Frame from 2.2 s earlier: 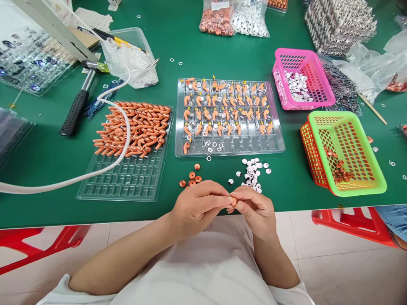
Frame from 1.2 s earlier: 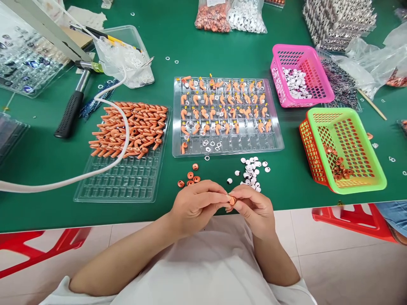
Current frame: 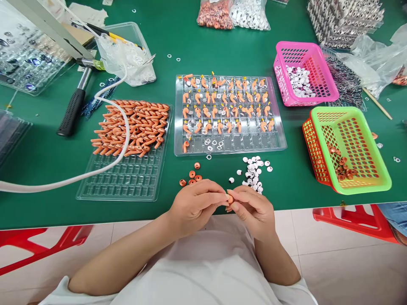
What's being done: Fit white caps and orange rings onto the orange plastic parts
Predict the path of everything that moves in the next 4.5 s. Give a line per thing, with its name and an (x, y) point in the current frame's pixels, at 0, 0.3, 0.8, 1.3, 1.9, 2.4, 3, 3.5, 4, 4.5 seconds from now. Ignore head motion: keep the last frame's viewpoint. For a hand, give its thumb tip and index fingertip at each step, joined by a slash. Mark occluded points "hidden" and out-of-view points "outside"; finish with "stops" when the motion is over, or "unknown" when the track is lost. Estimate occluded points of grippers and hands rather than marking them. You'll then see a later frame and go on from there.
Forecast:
left hand: (222, 198)/(231, 202) (221, 198)/(231, 201) (219, 200)/(231, 202) (215, 201)/(228, 201) (227, 195)/(226, 194) (230, 203)/(224, 208) (229, 199)/(226, 202) (229, 201)/(227, 204) (230, 198)/(225, 205) (230, 196)/(222, 205)
right hand: (233, 206)/(230, 194) (230, 204)/(228, 193) (230, 205)/(227, 195) (228, 203)/(224, 196) (234, 202)/(228, 194) (233, 208)/(224, 200) (236, 203)/(222, 198) (234, 203)/(226, 193) (232, 205)/(223, 196) (229, 206)/(221, 195)

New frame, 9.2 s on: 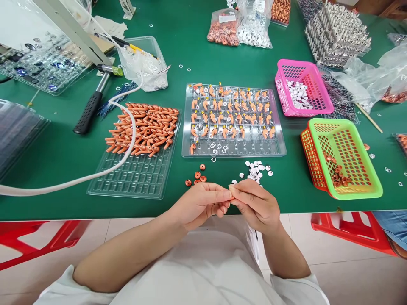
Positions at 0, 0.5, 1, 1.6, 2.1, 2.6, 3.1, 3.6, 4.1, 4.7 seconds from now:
orange plastic earbud body: hidden hidden (223, 201) (231, 210) (230, 210) hidden hidden hidden hidden hidden
left hand: (234, 193)/(231, 202) (234, 194)/(230, 202) (226, 198)/(231, 197) (231, 202)/(238, 203) (227, 203)/(241, 200) (231, 198)/(228, 199) (234, 197)/(226, 194) (232, 195)/(227, 192) (231, 195)/(229, 193) (235, 214)/(236, 191)
right hand: (236, 200)/(232, 191) (240, 201)/(231, 191) (236, 201)/(231, 194) (235, 201)/(231, 199) (233, 203)/(228, 199) (231, 208)/(227, 199) (230, 210)/(223, 200) (229, 205)/(225, 192) (230, 206)/(223, 196) (232, 204)/(228, 197)

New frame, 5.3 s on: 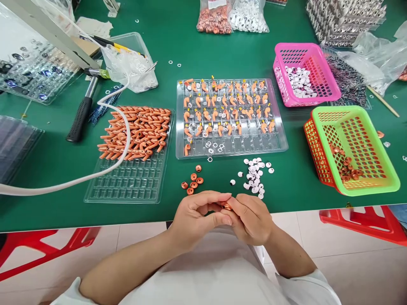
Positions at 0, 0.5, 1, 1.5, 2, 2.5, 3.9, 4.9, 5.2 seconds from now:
shiny copper-orange cap piece: (227, 207) (225, 205) (228, 204) (226, 208) (225, 208) (224, 205) (225, 204) (221, 206) (219, 200)
left hand: (234, 221)/(231, 199) (231, 218)/(229, 196) (230, 210)/(232, 192) (232, 213)/(229, 210) (229, 213)/(226, 210) (225, 210)/(226, 210) (227, 211)/(223, 190) (229, 215)/(225, 198) (229, 210)/(223, 193)
right hand: (230, 213)/(224, 203) (226, 211)/(222, 202) (231, 209)/(226, 195) (231, 211)/(227, 196) (227, 213)/(222, 195) (227, 213)/(220, 192) (229, 211)/(221, 200) (227, 213)/(216, 198) (224, 208)/(213, 198)

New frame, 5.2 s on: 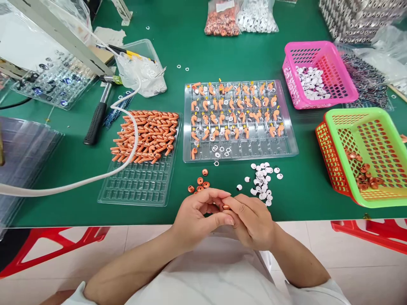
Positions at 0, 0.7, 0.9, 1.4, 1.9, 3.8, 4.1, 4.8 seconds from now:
shiny copper-orange cap piece: (226, 207) (230, 201) (217, 199) (152, 167) hidden hidden hidden hidden
orange plastic earbud body: hidden hidden hidden hidden hidden (261, 196) (253, 206) (242, 210)
left hand: (236, 218)/(230, 199) (222, 208)/(230, 210) (210, 202)/(215, 202) (146, 170)/(150, 168) (159, 162)/(160, 167) unknown
right hand: (231, 215)/(220, 204) (226, 207)/(229, 214) (233, 216)/(234, 213) (252, 196)/(250, 196) (252, 196)/(248, 199) (263, 198)/(261, 190) (258, 208)/(253, 197) (244, 206)/(241, 204)

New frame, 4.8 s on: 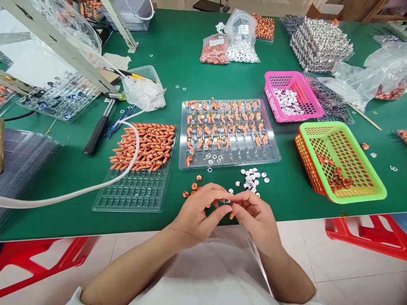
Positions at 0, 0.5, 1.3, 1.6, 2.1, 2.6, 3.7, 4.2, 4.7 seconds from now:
orange plastic earbud body: (231, 208) (234, 201) (232, 207) (231, 207) (230, 222) (222, 236) (242, 253) (251, 245) (269, 233)
left hand: (228, 206)/(235, 199) (226, 202)/(232, 199) (225, 199)/(230, 201) (223, 198)/(226, 202) (215, 209)/(222, 213) (206, 146)/(209, 149) (237, 188)/(239, 189) (235, 190)/(236, 191) (245, 198)/(243, 196)
right hand: (233, 205)/(231, 204) (230, 207)/(228, 195) (233, 196)/(232, 202) (230, 196)/(229, 202) (224, 211)/(227, 219) (216, 225)/(219, 229) (235, 242)/(240, 245) (246, 233)/(250, 236) (267, 222)/(269, 228)

